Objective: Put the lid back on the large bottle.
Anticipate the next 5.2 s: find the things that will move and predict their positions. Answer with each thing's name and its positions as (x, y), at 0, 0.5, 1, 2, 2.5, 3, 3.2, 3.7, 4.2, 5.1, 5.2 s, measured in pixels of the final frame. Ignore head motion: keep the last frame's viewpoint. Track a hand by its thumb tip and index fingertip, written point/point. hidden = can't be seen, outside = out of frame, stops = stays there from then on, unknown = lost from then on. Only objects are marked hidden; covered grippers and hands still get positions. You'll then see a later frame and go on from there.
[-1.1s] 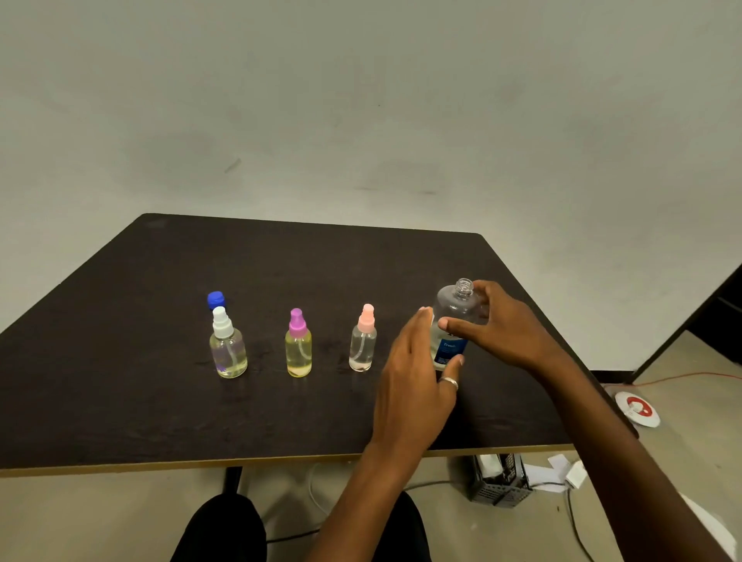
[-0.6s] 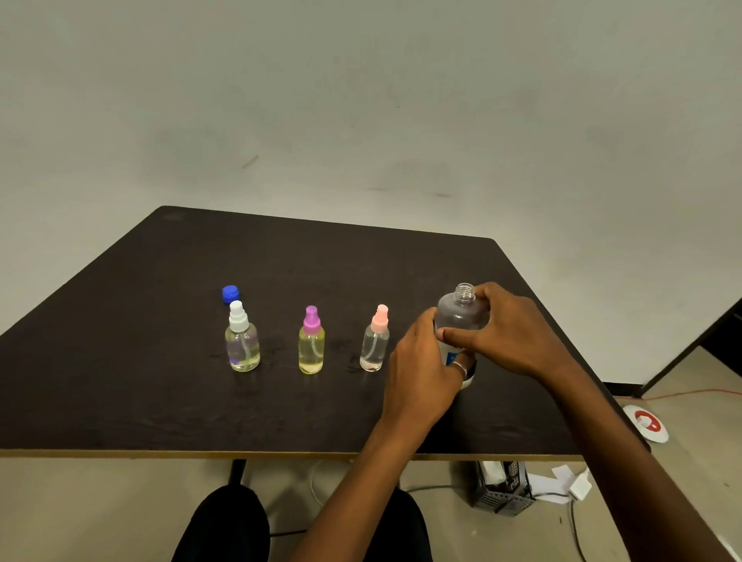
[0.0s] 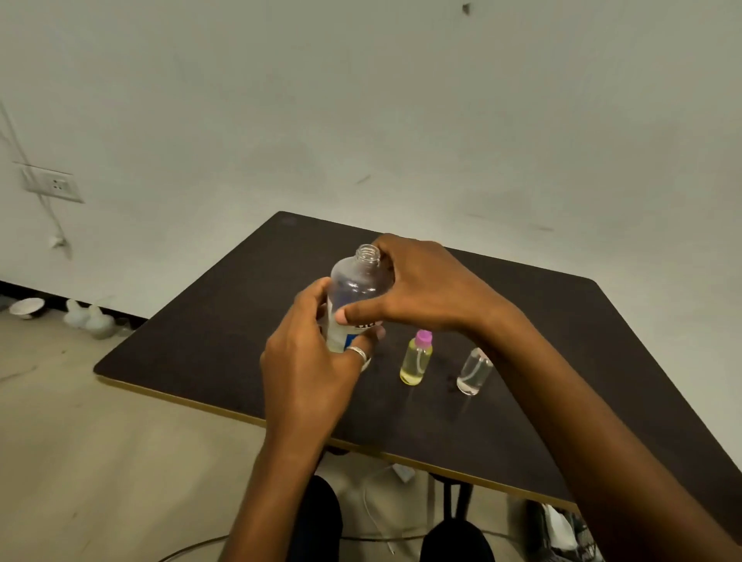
large clear bottle: (355, 302) (309, 303) stops
blue bottle cap: (341, 298) (341, 298) (341, 298) (311, 249) (307, 263) (306, 261) (306, 266) (308, 262) stops
left hand: (379, 332)/(330, 280) (326, 318)/(293, 282) (326, 320)/(290, 287) stops
right hand: (340, 315)/(363, 276) (296, 309)/(319, 284) (323, 248)/(328, 249) (320, 255)/(302, 243) (314, 270)/(296, 259) (297, 269)/(315, 261) (286, 260)/(326, 258) (311, 269)/(293, 261) (285, 264)/(326, 257) (298, 263)/(325, 261) (291, 262)/(329, 261)

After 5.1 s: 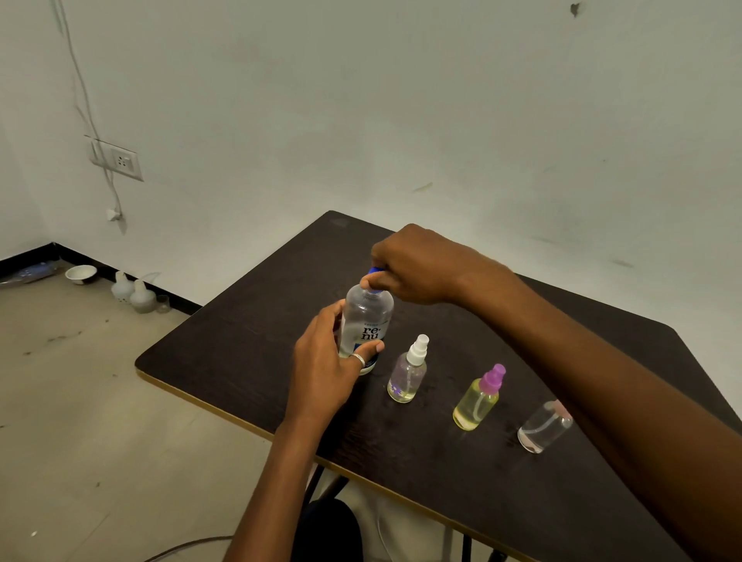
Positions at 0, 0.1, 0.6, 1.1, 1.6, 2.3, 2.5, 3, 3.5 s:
right hand: (361, 278)/(390, 279) (355, 276)/(396, 280) (370, 283)/(359, 271) (359, 277)/(384, 278) (351, 266)/(384, 280) (375, 277)/(373, 274) (370, 277)/(381, 279) (365, 271)/(393, 269) (360, 272)/(387, 270)

